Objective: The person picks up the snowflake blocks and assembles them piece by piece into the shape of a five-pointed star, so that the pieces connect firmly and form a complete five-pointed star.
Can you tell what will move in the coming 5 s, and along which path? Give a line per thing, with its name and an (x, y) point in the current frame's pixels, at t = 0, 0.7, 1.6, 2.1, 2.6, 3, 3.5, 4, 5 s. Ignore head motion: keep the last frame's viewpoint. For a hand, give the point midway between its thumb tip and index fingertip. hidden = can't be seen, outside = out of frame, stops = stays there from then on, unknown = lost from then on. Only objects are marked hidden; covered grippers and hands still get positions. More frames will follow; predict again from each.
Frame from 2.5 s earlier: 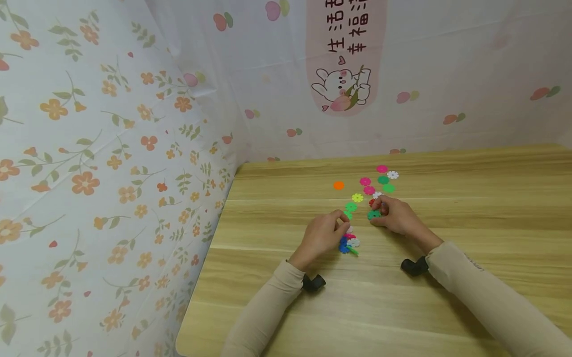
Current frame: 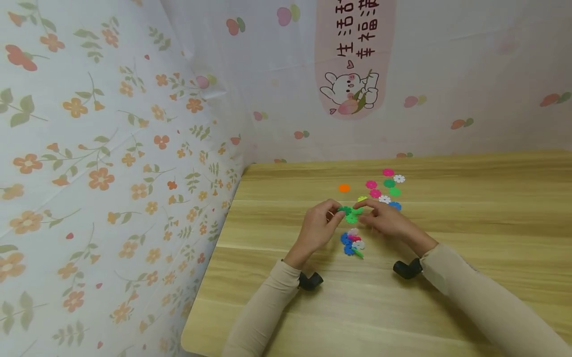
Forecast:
dark green snowflake block: (346, 210) (348, 210) (355, 211) (357, 209) (357, 209) (356, 208) (356, 208) (349, 203) (345, 200)
light green snowflake block: (352, 218) (352, 218) (363, 222) (376, 209) (369, 209) (367, 208) (366, 209) (358, 205) (354, 201)
left hand: (348, 212) (350, 212) (356, 214) (360, 212) (359, 212) (359, 212) (358, 212) (351, 206) (347, 205)
right hand: (361, 214) (356, 218) (372, 223) (383, 210) (377, 209) (377, 208) (374, 209) (371, 203) (361, 207)

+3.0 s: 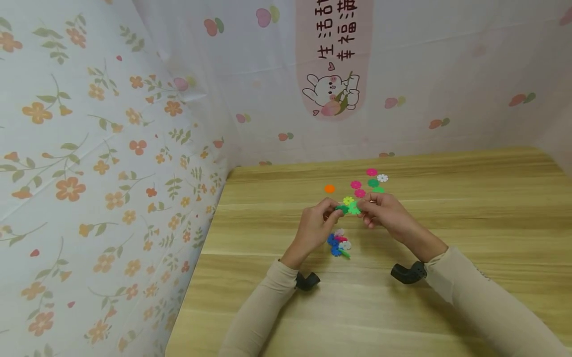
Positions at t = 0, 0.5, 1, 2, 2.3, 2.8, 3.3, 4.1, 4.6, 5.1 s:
dark green snowflake block: (342, 208) (342, 208) (335, 203) (331, 201) (331, 201) (332, 201) (333, 201) (339, 203) (341, 204) (342, 207)
light green snowflake block: (353, 208) (352, 209) (344, 205) (340, 201) (341, 201) (342, 202) (342, 201) (347, 201) (349, 201) (348, 208)
light green snowflake block: (343, 210) (343, 210) (343, 210) (343, 210) (343, 210) (347, 211) (354, 203) (351, 205) stops
left hand: (345, 211) (344, 212) (338, 206) (334, 205) (335, 205) (335, 206) (335, 205) (342, 208) stops
right hand: (362, 207) (360, 208) (357, 203) (348, 206) (347, 209) (349, 213) (356, 206) (354, 195) (354, 197) (353, 200)

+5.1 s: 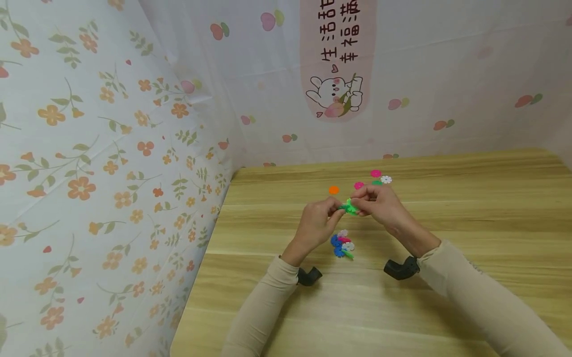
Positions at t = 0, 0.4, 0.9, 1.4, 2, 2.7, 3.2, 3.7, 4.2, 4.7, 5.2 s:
dark green snowflake block: (345, 207) (345, 208) (345, 210) (337, 217) (337, 226) (334, 230) stops
light green snowflake block: (350, 208) (351, 209) (351, 212) (342, 219) (344, 229) (339, 227) stops
light green snowflake block: (353, 209) (353, 211) (354, 212) (345, 214) (343, 224) stops
orange snowflake block: (334, 189) (334, 189) (334, 189) (334, 189) (334, 189) (334, 189) (332, 190) (339, 197) (340, 199) (344, 209) (341, 211)
left hand: (347, 211) (348, 212) (348, 214) (340, 217) (342, 224) (338, 220) (336, 220) (338, 220) (336, 209) (348, 211) (344, 212)
right hand: (356, 201) (356, 202) (355, 205) (368, 191) (366, 189) (347, 184) (337, 190) (346, 202) (349, 202) (351, 214) (357, 199)

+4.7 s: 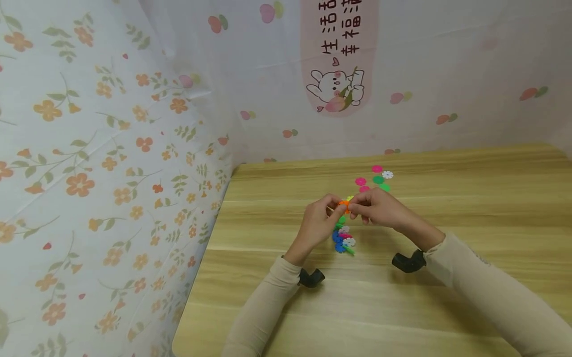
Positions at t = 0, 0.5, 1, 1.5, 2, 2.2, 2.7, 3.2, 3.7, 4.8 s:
white snowflake block: hidden hidden hidden hidden hidden hidden hidden (377, 197) (376, 202) (363, 205)
yellow snowflake block: (350, 198) (350, 198) (351, 199) (352, 198) hidden hidden hidden (380, 218) stops
right hand: (352, 210) (358, 195) (356, 197) (353, 199) (362, 201) (366, 204) (373, 204) (378, 198) (377, 202) (368, 199)

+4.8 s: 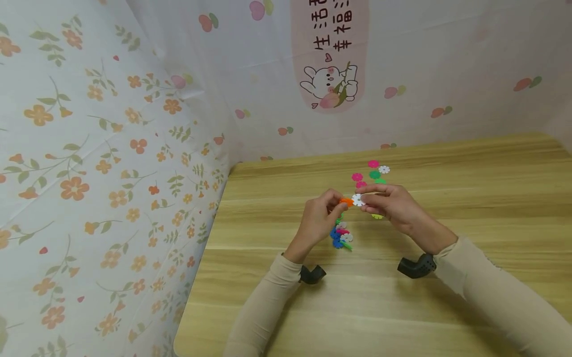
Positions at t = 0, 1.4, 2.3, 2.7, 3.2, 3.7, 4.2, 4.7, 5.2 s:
yellow snowflake block: (377, 215) (377, 215) (377, 215) (378, 213) (374, 207) (365, 193) (359, 198) (355, 198) (353, 194)
right hand: (363, 195) (374, 195) (381, 214) (383, 215) (380, 205) (372, 188) (366, 192) (363, 194) (367, 188)

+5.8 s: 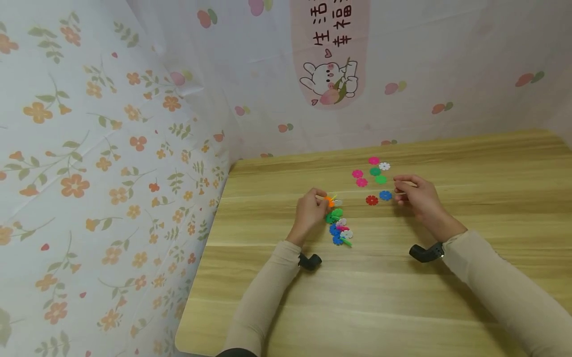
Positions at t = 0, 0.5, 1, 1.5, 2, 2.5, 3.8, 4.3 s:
blue snowflake block: (385, 195) (385, 195) (385, 195) (387, 196) (375, 201) (351, 198) (346, 193) (346, 193)
left hand: (330, 198) (333, 202) (332, 199) (334, 195) (345, 195) (352, 200) (347, 195) (347, 196)
right hand: (399, 180) (396, 186) (388, 193) (390, 198) (380, 203) (359, 200) (377, 202) (377, 205)

